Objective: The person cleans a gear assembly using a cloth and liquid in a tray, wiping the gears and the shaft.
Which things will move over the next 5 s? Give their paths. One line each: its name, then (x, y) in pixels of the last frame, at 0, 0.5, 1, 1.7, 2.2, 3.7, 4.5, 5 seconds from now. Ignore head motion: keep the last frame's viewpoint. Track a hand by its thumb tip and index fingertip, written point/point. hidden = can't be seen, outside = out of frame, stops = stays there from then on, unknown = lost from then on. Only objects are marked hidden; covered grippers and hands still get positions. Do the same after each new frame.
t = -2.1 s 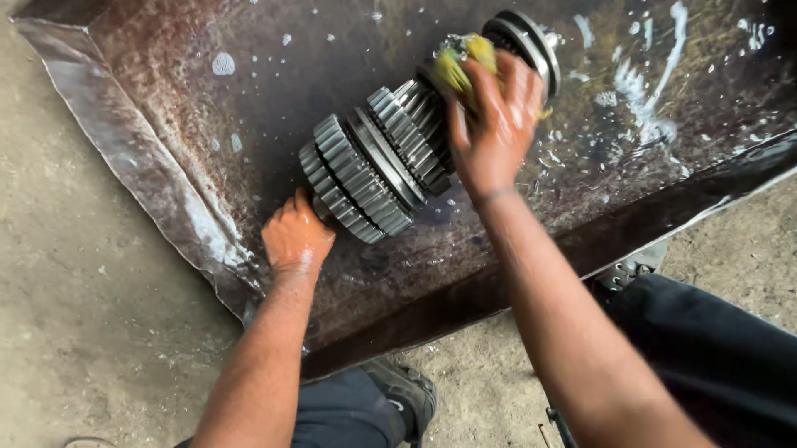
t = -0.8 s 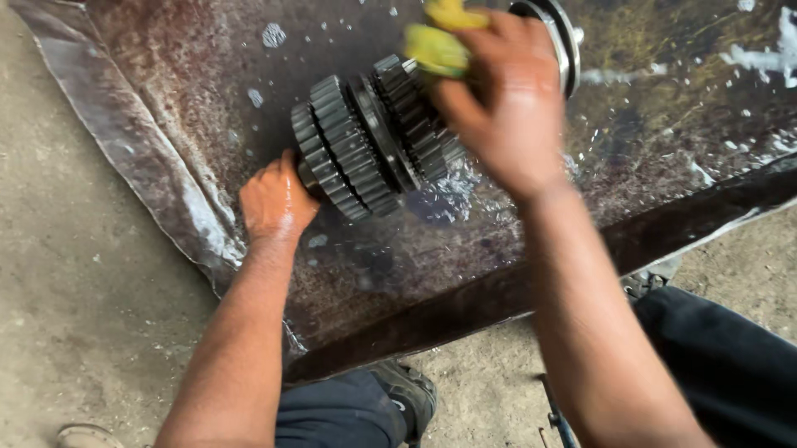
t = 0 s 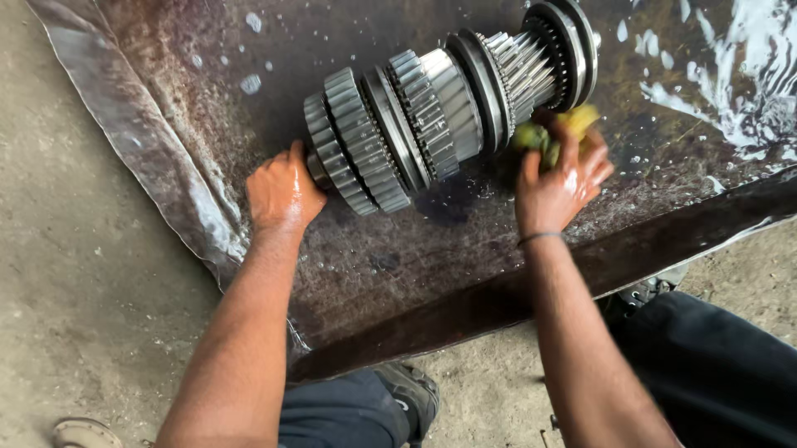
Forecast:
yellow-green cloth: (552, 134) (462, 197) (366, 33) (426, 167) (344, 40) (588, 135) (538, 171) (532, 90)
steel gear shaft assembly: (441, 115) (437, 110) (461, 100) (443, 104) (458, 105) (444, 115) (443, 116) (437, 120)
right hand: (529, 157)/(552, 134) (474, 185)/(471, 167) (363, 63)/(371, 37) (427, 204)/(423, 185) (362, 72)/(348, 25) (572, 134)/(605, 128) (578, 144)/(566, 134) (521, 127)/(538, 93)

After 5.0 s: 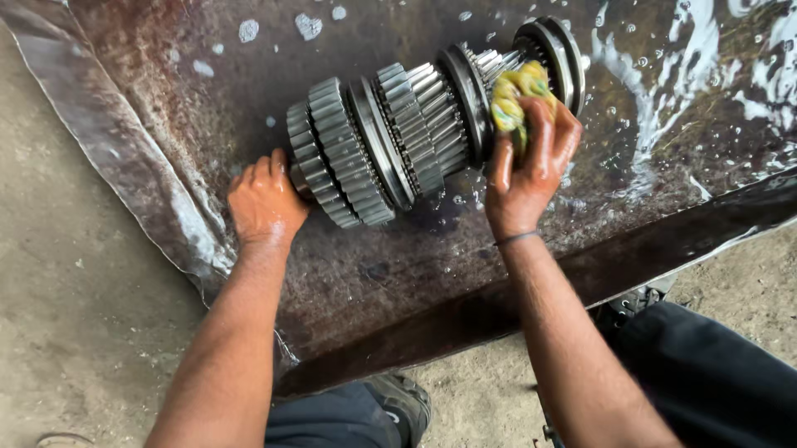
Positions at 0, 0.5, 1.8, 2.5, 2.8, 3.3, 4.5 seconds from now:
yellow-green cloth: (518, 100) (535, 153) (588, 87) (661, 75) (522, 181) (538, 169) (333, 154)
left hand: (303, 185)/(280, 157) (298, 179)/(277, 156) (300, 177)/(282, 168) (304, 173)/(278, 148) (301, 176)/(279, 150) (306, 174)/(282, 158) (309, 217)/(288, 174)
right hand: (507, 136)/(524, 102) (549, 154)/(558, 141) (583, 23)/(572, 32) (609, 107)/(658, 54) (542, 159)/(541, 153) (578, 113)/(528, 113) (334, 198)/(327, 149)

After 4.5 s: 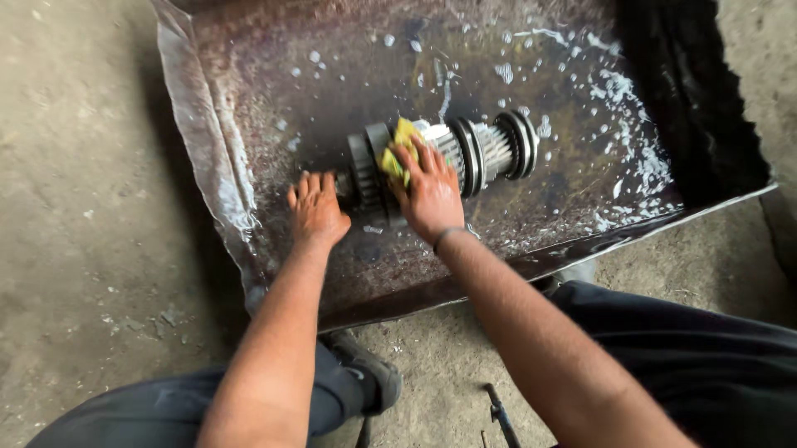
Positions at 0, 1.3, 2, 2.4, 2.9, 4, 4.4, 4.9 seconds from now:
yellow-green cloth: (401, 149) (431, 232) (440, 225) (433, 220) (421, 214) (549, 195) (524, 203) (524, 199)
steel gear shaft assembly: (438, 154) (454, 214) (463, 205) (449, 194) (433, 182) (433, 183) (434, 175) (432, 173)
left hand: (336, 212)/(330, 174) (389, 288)/(388, 259) (414, 174)/(411, 143) (337, 147)/(340, 119) (413, 181)/(400, 153) (406, 167)/(402, 151) (408, 164)/(403, 145) (407, 160)/(401, 141)
right hand: (392, 180)/(397, 146) (424, 259)/(421, 232) (441, 258)/(434, 234) (438, 258)/(428, 232) (432, 244)/(422, 226) (533, 219)/(549, 205) (505, 223)/(535, 190) (501, 233)/(515, 199)

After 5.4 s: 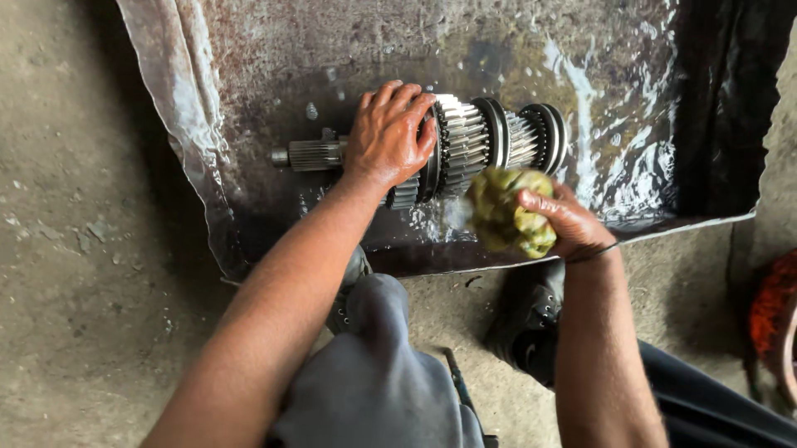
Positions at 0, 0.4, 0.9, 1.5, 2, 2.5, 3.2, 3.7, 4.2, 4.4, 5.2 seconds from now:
yellow-green cloth: (511, 212) (478, 160) (460, 126) (495, 112) (501, 112) (485, 190) (477, 172) (522, 200) (490, 208) (522, 199) (531, 175)
steel gear shaft assembly: (453, 147) (430, 150) (437, 164) (445, 144) stops
right hand: (522, 197)/(505, 179) (468, 153)/(466, 131) (455, 126)/(479, 93) (503, 112)/(520, 81) (508, 102)/(520, 90) (478, 190)/(493, 167) (476, 176)/(486, 148) (527, 195)/(547, 194) (485, 219)/(502, 188) (468, 220)/(503, 195) (545, 165)/(540, 139)

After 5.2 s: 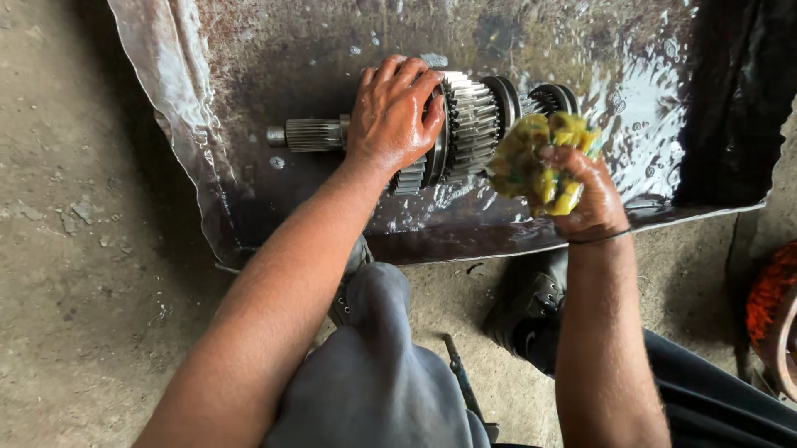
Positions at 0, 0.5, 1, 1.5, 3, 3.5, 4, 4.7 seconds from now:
yellow-green cloth: (540, 162) (524, 122) (463, 122) (463, 115) (471, 153) (477, 143) (482, 141) (517, 196)
right hand: (557, 153)/(551, 124) (517, 104)/(512, 92) (437, 163)/(451, 117) (437, 139)/(448, 106) (460, 148)/(481, 132) (474, 136)/(496, 115) (478, 145)/(495, 116) (511, 188)/(531, 175)

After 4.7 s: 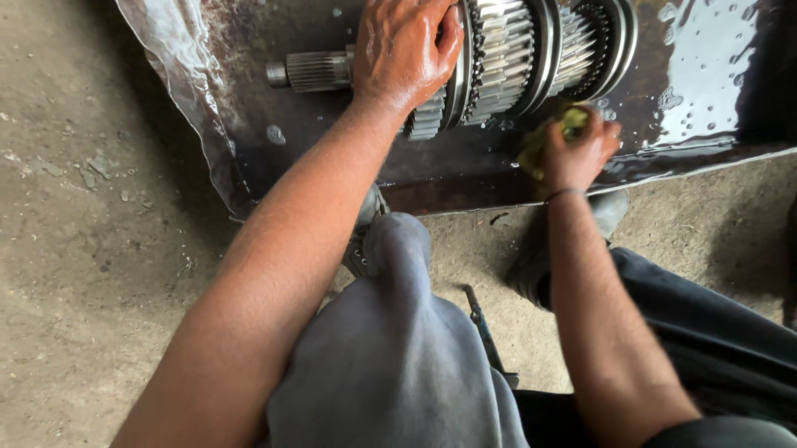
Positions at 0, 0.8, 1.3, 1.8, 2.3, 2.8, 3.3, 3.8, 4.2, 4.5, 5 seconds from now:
yellow-green cloth: (555, 137) (507, 154) (555, 19) (553, 97) (553, 141) (576, 137) outside (650, 57) (625, 118) (657, 105) (636, 102)
right hand: (549, 128)/(574, 111) (508, 152)/(515, 124) (522, 59)/(551, 26) unknown

